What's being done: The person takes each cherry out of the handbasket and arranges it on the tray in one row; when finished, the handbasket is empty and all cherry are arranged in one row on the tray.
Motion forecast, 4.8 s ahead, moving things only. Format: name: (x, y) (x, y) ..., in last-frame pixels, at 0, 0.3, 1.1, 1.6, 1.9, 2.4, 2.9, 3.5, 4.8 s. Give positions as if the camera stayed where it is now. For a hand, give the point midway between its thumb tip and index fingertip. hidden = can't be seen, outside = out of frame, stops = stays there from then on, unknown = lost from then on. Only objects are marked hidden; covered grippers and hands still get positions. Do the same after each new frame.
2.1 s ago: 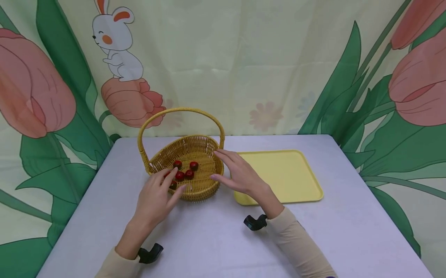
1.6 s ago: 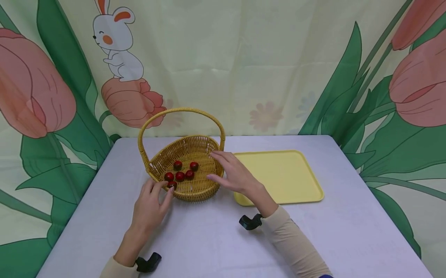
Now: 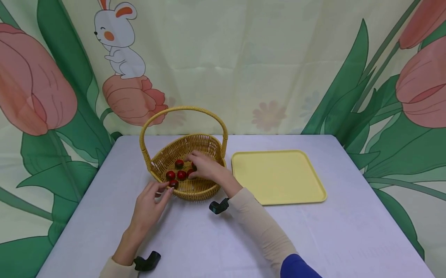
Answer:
red cherry: (191, 173) (191, 173) (191, 172) (196, 169) (201, 167) (209, 165) (226, 153) (240, 146) (241, 158)
right hand: (188, 170) (189, 175) (189, 174) (195, 171) (200, 169) (209, 168) (226, 154) (239, 147) (242, 158)

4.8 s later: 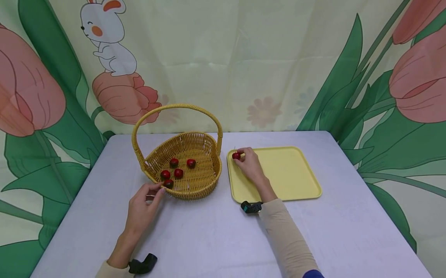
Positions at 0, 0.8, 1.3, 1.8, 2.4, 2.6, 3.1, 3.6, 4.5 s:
right hand: (238, 156) (237, 156) (237, 147) (232, 143) (213, 152) (206, 153) (195, 155) (189, 156) (190, 168)

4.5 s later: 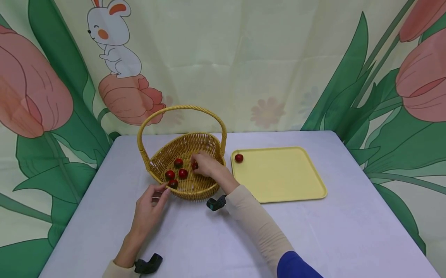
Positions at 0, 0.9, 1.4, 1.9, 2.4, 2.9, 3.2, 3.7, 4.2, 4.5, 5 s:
red cherry: (195, 165) (198, 162) (208, 160) (220, 155) (236, 146) (243, 148) (246, 150) (248, 155) stops
right hand: (194, 169) (195, 164) (206, 162) (219, 156) (237, 148) (244, 148) (247, 151) (250, 155) (249, 156) (249, 155) (251, 152)

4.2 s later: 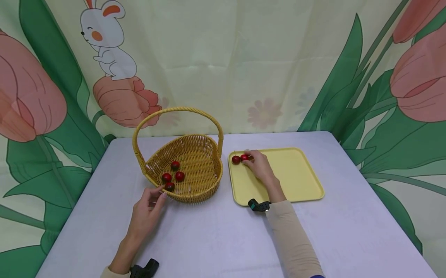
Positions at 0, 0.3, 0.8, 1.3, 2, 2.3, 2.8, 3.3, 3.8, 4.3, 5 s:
right hand: (246, 157) (246, 157) (248, 153) (246, 148) (240, 143) (227, 149) (201, 158) (188, 163) (181, 167) (177, 173) (179, 180)

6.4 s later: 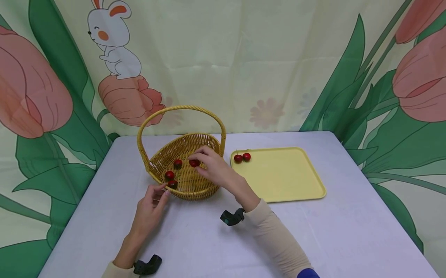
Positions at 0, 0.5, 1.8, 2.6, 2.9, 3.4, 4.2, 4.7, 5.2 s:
red cherry: (194, 162) (209, 159) (246, 144) (254, 152) (255, 154) stops
right hand: (194, 165) (208, 162) (245, 145) (254, 152) (256, 154) (256, 156) (257, 153) (257, 147) (256, 143)

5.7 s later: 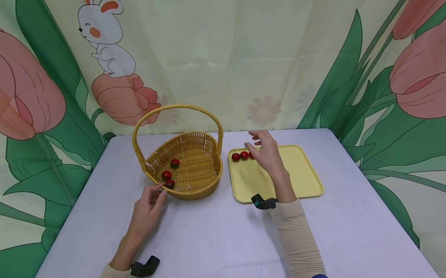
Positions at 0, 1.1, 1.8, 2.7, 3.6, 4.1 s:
right hand: (250, 139) (224, 146) (196, 155) (182, 164) (171, 175) (169, 186)

